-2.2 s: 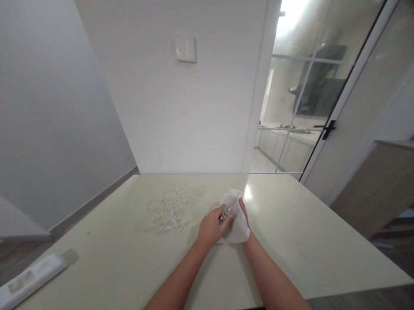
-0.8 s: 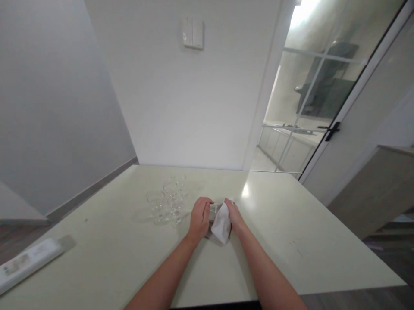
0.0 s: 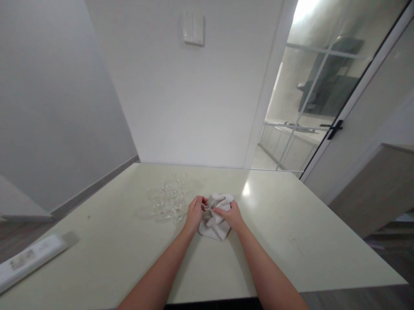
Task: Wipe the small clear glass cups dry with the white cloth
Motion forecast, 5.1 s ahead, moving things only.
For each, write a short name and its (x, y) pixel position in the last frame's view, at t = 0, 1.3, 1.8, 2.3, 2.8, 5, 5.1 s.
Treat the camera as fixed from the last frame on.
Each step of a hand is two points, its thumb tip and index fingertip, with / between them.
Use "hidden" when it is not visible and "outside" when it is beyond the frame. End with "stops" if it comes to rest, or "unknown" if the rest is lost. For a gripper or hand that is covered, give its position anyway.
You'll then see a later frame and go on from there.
small clear glass cup: (212, 208) (216, 214) (217, 213) (217, 213) (218, 213) (226, 199) (222, 201)
white cloth: (217, 217) (222, 228) (222, 228) (222, 227) (223, 229) hidden (228, 208)
left hand: (203, 198)/(207, 202) (203, 197)/(206, 202) (203, 197)/(207, 203) (203, 197)/(207, 203) (203, 198)/(207, 203) (217, 204)/(213, 207) (221, 208)/(217, 210)
right hand: (216, 209)/(219, 201) (219, 215)/(219, 216) stops

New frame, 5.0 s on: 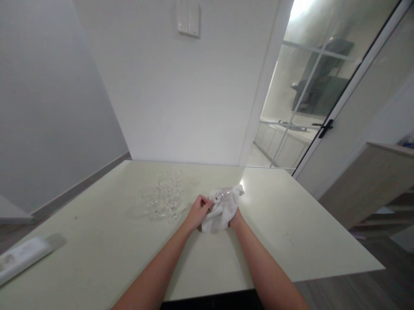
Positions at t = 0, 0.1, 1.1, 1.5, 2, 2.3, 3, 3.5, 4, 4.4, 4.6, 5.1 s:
small clear glass cup: (221, 197) (217, 199) (214, 211) (213, 215) (215, 196) stops
white cloth: hidden (223, 206) (219, 215) (217, 219) (220, 210) (218, 210) stops
left hand: (213, 201)/(208, 205) (217, 206)/(212, 208) (211, 201)/(215, 196) (211, 199)/(214, 197) (209, 199)/(208, 199) (212, 200)/(212, 200) (211, 198)/(213, 201) stops

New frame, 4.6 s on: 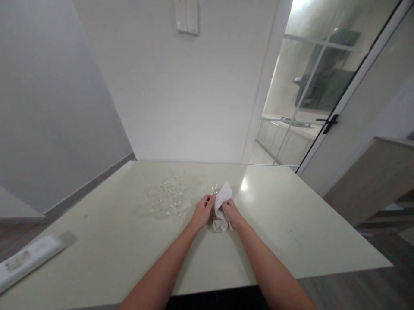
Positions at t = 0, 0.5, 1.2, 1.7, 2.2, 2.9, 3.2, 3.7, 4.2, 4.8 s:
left hand: (215, 197)/(217, 201) (216, 198)/(217, 201) (215, 197)/(212, 199) (215, 197)/(213, 199) (217, 199)/(212, 199) (215, 197)/(212, 194) (213, 197)/(212, 188) (216, 199)/(209, 183) (223, 208)/(217, 188) (215, 199)/(206, 183)

